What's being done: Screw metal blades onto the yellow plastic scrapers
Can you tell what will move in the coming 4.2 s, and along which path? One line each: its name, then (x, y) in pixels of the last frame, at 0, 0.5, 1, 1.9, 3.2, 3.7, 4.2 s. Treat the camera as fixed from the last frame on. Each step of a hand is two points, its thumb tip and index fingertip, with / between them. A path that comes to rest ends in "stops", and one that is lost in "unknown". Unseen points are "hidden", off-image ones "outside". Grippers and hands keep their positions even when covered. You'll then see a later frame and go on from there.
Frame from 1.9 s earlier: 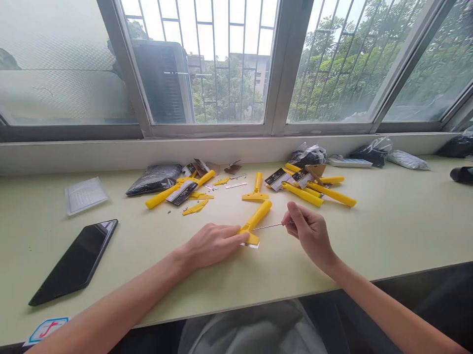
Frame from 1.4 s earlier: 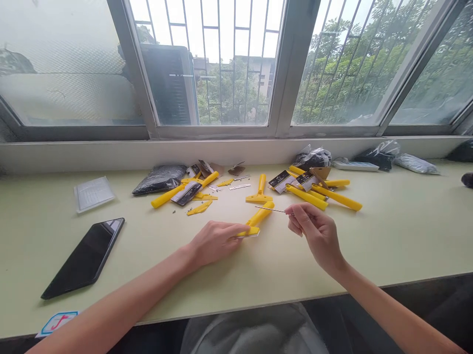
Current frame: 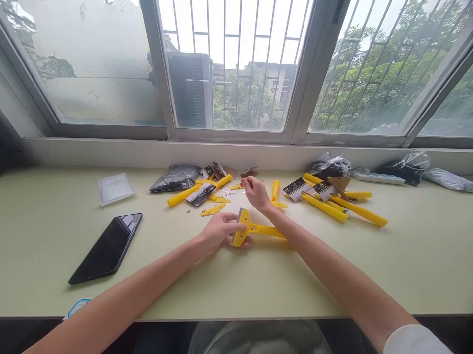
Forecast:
small screwdriver: (243, 184) (243, 183) (297, 201) (329, 269) (274, 224) (272, 223) (269, 217)
tiny metal screw: hidden hidden (306, 248) (299, 256) hidden hidden hidden
left hand: (253, 227)/(248, 223) (252, 228)/(249, 225) (253, 228)/(250, 226) (253, 226)/(249, 221) (260, 228)/(258, 223) (262, 230)/(259, 225) (259, 232)/(265, 227)
right hand: (241, 177)/(244, 188) (241, 178)/(243, 187) (306, 193)/(296, 197) (318, 266)/(314, 260) (254, 224)/(255, 226) (255, 224)/(256, 227) (252, 225)/(259, 221)

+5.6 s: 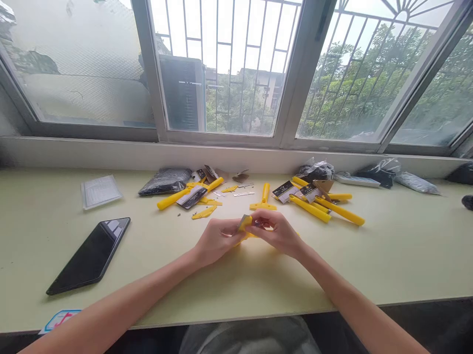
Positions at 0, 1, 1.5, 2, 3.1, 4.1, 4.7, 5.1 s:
small screwdriver: (265, 224) (251, 203) (250, 209) (251, 207) (247, 208) stops
left hand: (250, 234)/(257, 227) (245, 229)/(242, 230) stops
right hand: (247, 229)/(247, 227) (257, 189)/(256, 202) (250, 200)/(249, 210) (245, 201)/(246, 208) (245, 200)/(249, 202) (247, 201)/(250, 199) (248, 203)/(242, 199) (247, 205)/(242, 205)

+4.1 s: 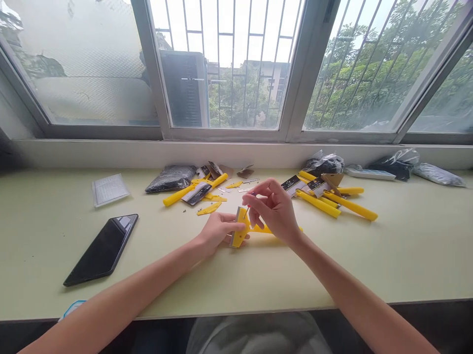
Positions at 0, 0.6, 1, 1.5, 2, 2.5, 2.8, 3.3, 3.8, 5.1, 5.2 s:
yellow plastic scraper with blade: (254, 228) (255, 229) (254, 229) (254, 229) (254, 227) (254, 227) (252, 228) (252, 227) (253, 227) (247, 218) (248, 219)
small screwdriver: (252, 203) (250, 201) (249, 203) (249, 204) (250, 205) (250, 201) (250, 205) (256, 202) (256, 203) (259, 201) (263, 197)
left hand: (251, 227)/(249, 226) (252, 226)/(249, 226) (251, 227)/(249, 227) (251, 226)/(249, 227) (252, 226)/(247, 226) (252, 225)/(248, 226) (252, 225)/(248, 225) (252, 226)/(248, 225) (251, 226)/(249, 225) (238, 217)/(236, 217) (240, 221)/(239, 218)
right hand: (250, 197)/(254, 195) (251, 198)/(246, 194) (251, 200)/(245, 200) (249, 201)/(247, 204) (249, 200)/(247, 202) (251, 201)/(242, 195) (249, 201)/(246, 203) (244, 201)/(256, 205) (241, 201)/(259, 209) (268, 183)/(261, 195) (273, 179)/(267, 190)

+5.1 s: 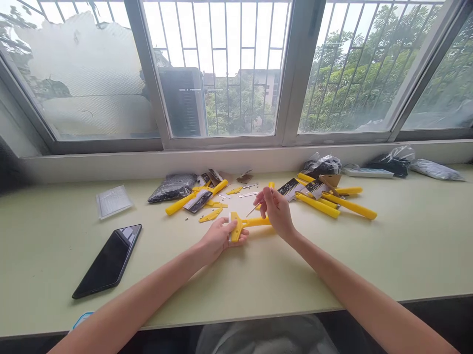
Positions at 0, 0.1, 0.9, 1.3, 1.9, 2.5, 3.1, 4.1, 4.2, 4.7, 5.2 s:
yellow plastic scraper with blade: (248, 223) (249, 224) (262, 231) (262, 231) (259, 223) (265, 234) stops
small screwdriver: (258, 206) (261, 202) (216, 188) (217, 189) (249, 175) (270, 215) (266, 217) (272, 215) (274, 213) (268, 218) (268, 219)
left hand: (239, 222)/(237, 223) (241, 227)/(239, 224) (248, 233)/(246, 231) (250, 234)/(246, 229) (251, 230)/(242, 230) (245, 243)/(245, 241) (246, 247)/(249, 243) (248, 248)/(251, 241) (247, 248)/(251, 239) (247, 247)/(251, 236) (245, 247)/(250, 243)
right hand: (265, 188)/(260, 200) (270, 184)/(265, 195) (213, 184)/(219, 197) (214, 184)/(220, 197) (258, 159)/(252, 174) (277, 195)/(272, 210) (271, 202)/(267, 218) (282, 196)/(275, 211) (282, 196)/(276, 210) (276, 201)/(269, 216) (274, 203)/(269, 217)

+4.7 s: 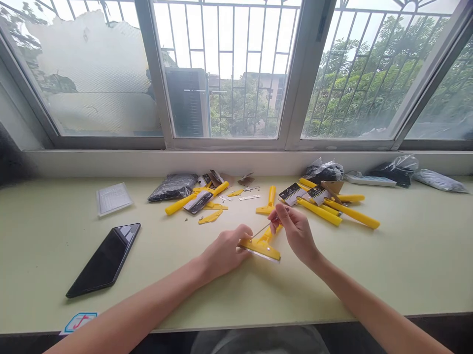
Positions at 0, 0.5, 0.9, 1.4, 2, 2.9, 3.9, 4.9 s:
yellow plastic scraper with blade: (265, 241) (266, 240) (266, 239) (265, 234) (252, 220) stops
small screwdriver: (271, 223) (270, 224) (276, 219) (249, 193) (244, 183) (266, 205) (264, 217) (261, 221)
left hand: (247, 251)/(252, 240) (245, 252)/(251, 247) (245, 251)/(250, 249) (252, 246)/(247, 249) (252, 235)/(243, 234) (241, 236)/(236, 230) (243, 238)/(235, 230) (247, 238)/(235, 234)
right hand: (279, 206)/(272, 221) (278, 208)/(271, 222) (286, 203)/(278, 218) (250, 185)/(249, 195) (241, 176)/(245, 186) (276, 192)/(270, 200) (270, 207)/(265, 216) (265, 212)/(261, 221)

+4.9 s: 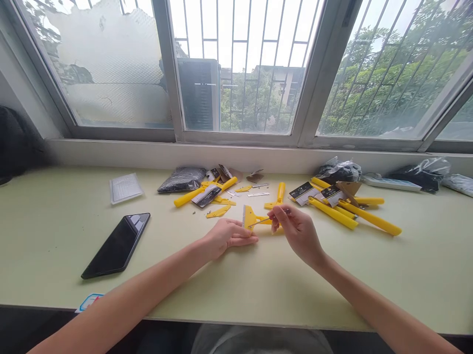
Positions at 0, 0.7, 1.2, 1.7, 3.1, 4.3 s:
left hand: (255, 235)/(242, 230) (257, 236)/(246, 232) stops
right hand: (276, 210)/(270, 218) (285, 205)/(278, 215) (281, 216)/(277, 225) (275, 219)/(274, 226) (266, 220)/(265, 223) (271, 219)/(268, 221)

